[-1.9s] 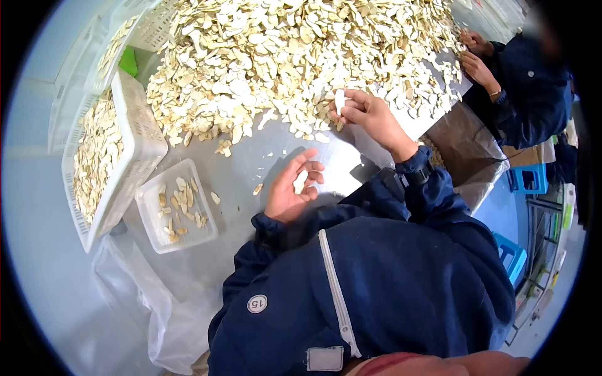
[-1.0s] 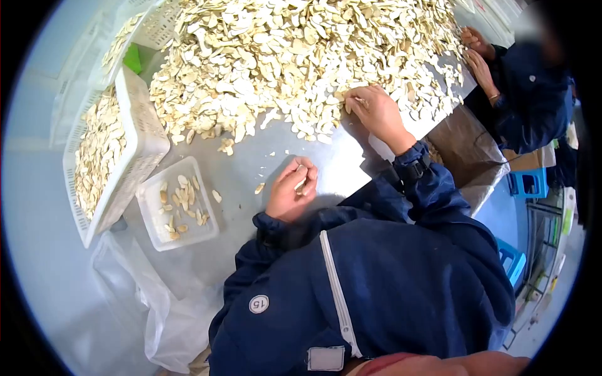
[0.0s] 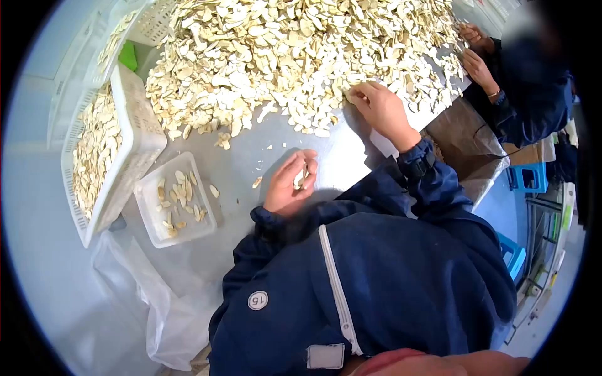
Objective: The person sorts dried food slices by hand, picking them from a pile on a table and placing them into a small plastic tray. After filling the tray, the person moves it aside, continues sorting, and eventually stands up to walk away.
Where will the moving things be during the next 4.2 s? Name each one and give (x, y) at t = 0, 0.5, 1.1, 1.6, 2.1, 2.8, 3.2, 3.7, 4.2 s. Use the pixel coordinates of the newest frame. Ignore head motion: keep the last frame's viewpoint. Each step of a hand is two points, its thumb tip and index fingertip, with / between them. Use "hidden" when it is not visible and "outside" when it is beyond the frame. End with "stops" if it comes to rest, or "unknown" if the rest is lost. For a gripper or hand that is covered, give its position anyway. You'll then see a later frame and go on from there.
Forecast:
left hand: (297, 158)/(313, 154) (298, 157)/(312, 152) (297, 157)/(313, 150) (288, 152)/(312, 147) (300, 160)/(309, 157) (279, 148)/(312, 140) (290, 154)/(313, 146) (292, 155)/(309, 152) (301, 160)/(310, 156)
right hand: (352, 101)/(350, 93) (344, 90)/(344, 83) (353, 81)/(352, 67) (324, 128)/(313, 120) (311, 124)/(314, 117) (310, 130)/(299, 123) (313, 108)/(312, 100) (320, 149)/(307, 137) (415, 109)/(411, 101)

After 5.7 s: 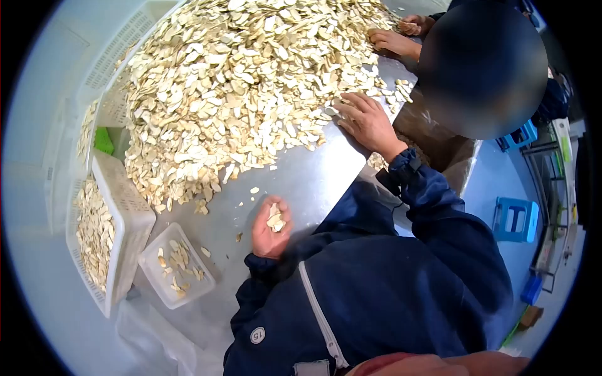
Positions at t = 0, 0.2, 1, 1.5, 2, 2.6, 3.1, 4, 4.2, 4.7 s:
left hand: (266, 205)/(276, 199) (265, 207)/(274, 201) (264, 201)/(279, 191) (274, 208)/(281, 193) (273, 207)/(276, 205) (273, 206)/(274, 206) (271, 206)/(277, 203) (275, 216)/(281, 206) (274, 214)/(281, 206) (269, 209)/(278, 206)
right hand: (343, 120)/(340, 107) (359, 105)/(356, 98) (310, 145)/(304, 140) (312, 129)/(304, 121) (320, 74)/(326, 61) (325, 86)/(325, 79) (333, 99)/(330, 91) (311, 109)/(311, 104) (316, 109)/(314, 104) (273, 134)/(269, 127)

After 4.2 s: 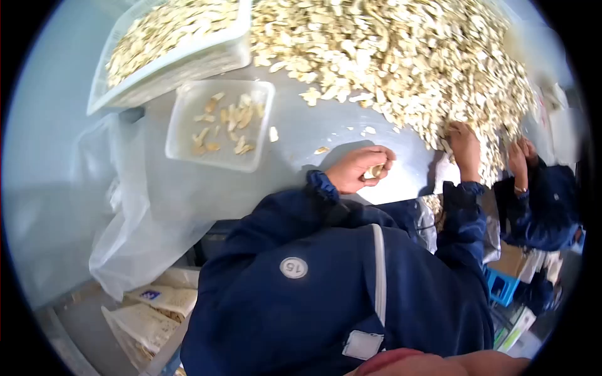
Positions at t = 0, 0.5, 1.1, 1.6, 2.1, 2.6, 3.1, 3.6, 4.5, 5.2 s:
handful of pale dried slices: (373, 171) (374, 171) (377, 179) (377, 187) (377, 177) (377, 176) (372, 179) (359, 188) (347, 189) (365, 172)
left hand: (384, 163)/(393, 163) (384, 156)/(391, 160) (388, 169)/(393, 177) (392, 177)/(394, 187) (389, 166)/(394, 170) (390, 164)/(395, 168) (387, 167)/(393, 170) (376, 177)/(380, 181) (360, 173)/(365, 179) (374, 156)/(380, 161)
right hand: (453, 129)/(453, 124) (427, 113)/(425, 105) (386, 112)/(379, 100) (388, 134)/(379, 118) (452, 127)/(450, 121) (431, 114)/(433, 113) (369, 116)/(362, 93) (343, 109)/(337, 102) (365, 122)/(362, 101) (411, 105)/(413, 96)

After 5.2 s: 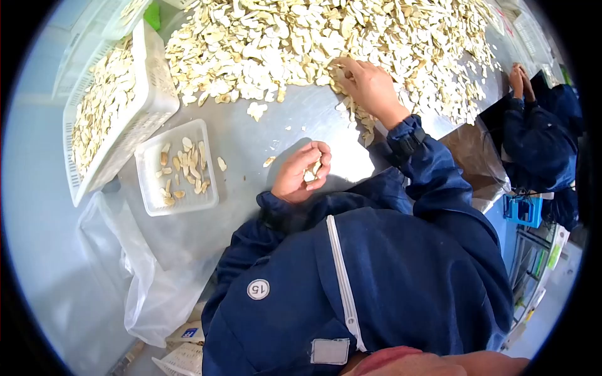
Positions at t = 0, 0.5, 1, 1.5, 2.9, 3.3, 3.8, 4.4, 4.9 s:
left hand: (315, 150)/(325, 152) (317, 150)/(326, 152) (317, 151)/(327, 152) (315, 149)/(325, 152) (308, 138)/(332, 143) (314, 149)/(327, 149) (320, 159)/(325, 148) (320, 156)/(327, 148) (308, 139)/(332, 143)
right hand: (342, 78)/(341, 67) (387, 115)/(381, 102) (401, 103)/(397, 94) (340, 110)/(328, 98) (348, 142)/(337, 123) (375, 141)/(370, 133) (398, 101)/(392, 88) (383, 98)/(382, 92) (347, 151)/(338, 135)

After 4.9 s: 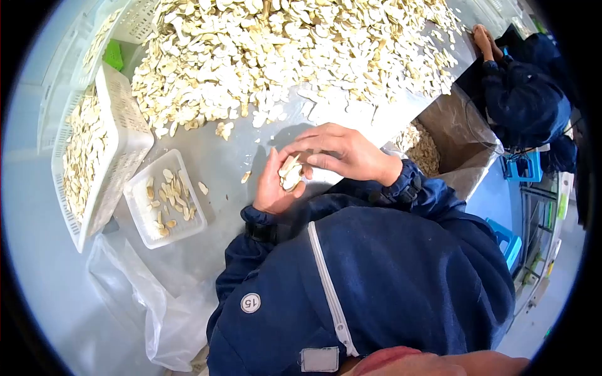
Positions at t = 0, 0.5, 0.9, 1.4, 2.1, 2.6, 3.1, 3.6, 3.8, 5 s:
left hand: (276, 148)/(301, 147) (292, 160)/(300, 152) (289, 160)/(299, 154) (288, 158)/(299, 154) (283, 154)/(293, 158) (284, 153)/(295, 154) (293, 155)/(300, 150) (292, 156)/(299, 150) (296, 154)/(304, 150) (286, 142)/(305, 143)
right hand: (314, 153)/(301, 139) (359, 110)/(356, 102) (371, 114)/(369, 102) (344, 118)/(342, 110) (307, 146)/(297, 133) (420, 107)/(420, 100) (432, 103)/(431, 96) (372, 98)/(367, 87) (425, 98)/(419, 88) (335, 135)/(331, 120)

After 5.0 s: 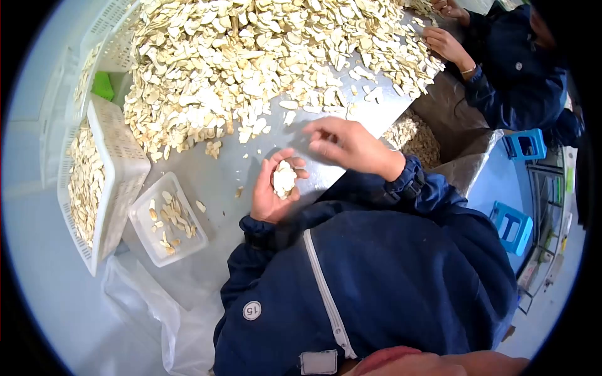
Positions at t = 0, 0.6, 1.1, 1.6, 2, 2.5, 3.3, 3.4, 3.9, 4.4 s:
left hand: (270, 156)/(289, 154) (276, 166)/(290, 158) (272, 163)/(288, 157) (276, 168)/(285, 158) (274, 168)/(284, 157) (266, 164)/(284, 155) (269, 159)/(284, 149) (268, 160)/(283, 152) stops
right hand: (317, 144)/(311, 128) (382, 98)/(377, 87) (348, 106)/(341, 99) (376, 98)/(373, 92) (360, 78)/(358, 70) (339, 133)/(332, 126) (319, 141)/(314, 132) (317, 139)/(311, 128) (342, 94)/(341, 83) (345, 85)/(342, 78)

